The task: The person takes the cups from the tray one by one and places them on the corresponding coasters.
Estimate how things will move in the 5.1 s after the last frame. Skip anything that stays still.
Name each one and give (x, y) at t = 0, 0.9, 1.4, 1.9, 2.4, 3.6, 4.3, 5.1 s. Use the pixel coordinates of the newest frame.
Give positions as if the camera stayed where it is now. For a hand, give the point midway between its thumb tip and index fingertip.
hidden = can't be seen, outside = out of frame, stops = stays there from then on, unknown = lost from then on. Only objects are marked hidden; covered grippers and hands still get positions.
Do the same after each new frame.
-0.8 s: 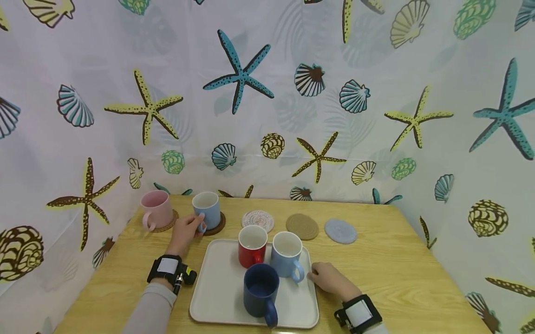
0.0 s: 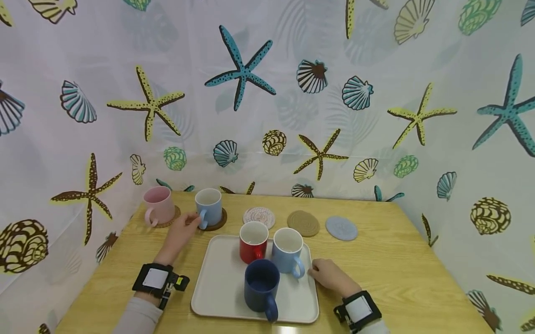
red mug: (254, 242) (254, 242) (252, 241) (252, 238) (255, 213) (259, 208) stops
left hand: (206, 215) (260, 251) (258, 247) (251, 247) (255, 222) (261, 214) (223, 223) (210, 260)

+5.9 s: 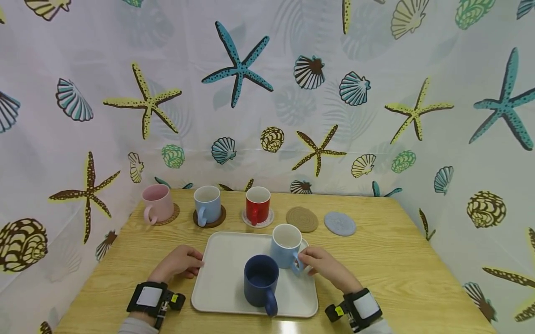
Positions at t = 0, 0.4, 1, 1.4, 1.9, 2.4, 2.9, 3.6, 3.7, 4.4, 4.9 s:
light blue mug: (287, 246) (287, 246) (291, 241) (304, 214) (308, 207) stops
navy blue mug: (261, 280) (261, 280) (261, 280) (261, 280) (261, 280) (261, 280) (261, 280) (261, 280) (261, 280) (264, 279) (274, 270)
right hand: (299, 254) (295, 257) (301, 247) (308, 225) (307, 213) (307, 216) (316, 216) (282, 277) (277, 285) (280, 287) (293, 275)

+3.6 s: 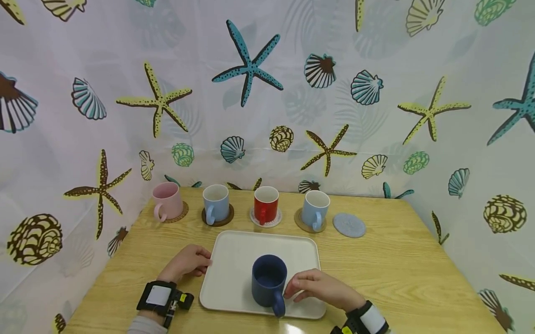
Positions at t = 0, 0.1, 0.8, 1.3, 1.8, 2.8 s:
navy blue mug: (269, 280) (269, 280) (272, 279) (282, 270) (327, 235) hidden
right hand: (290, 278) (286, 286) (288, 288) (301, 276) (339, 246) unknown

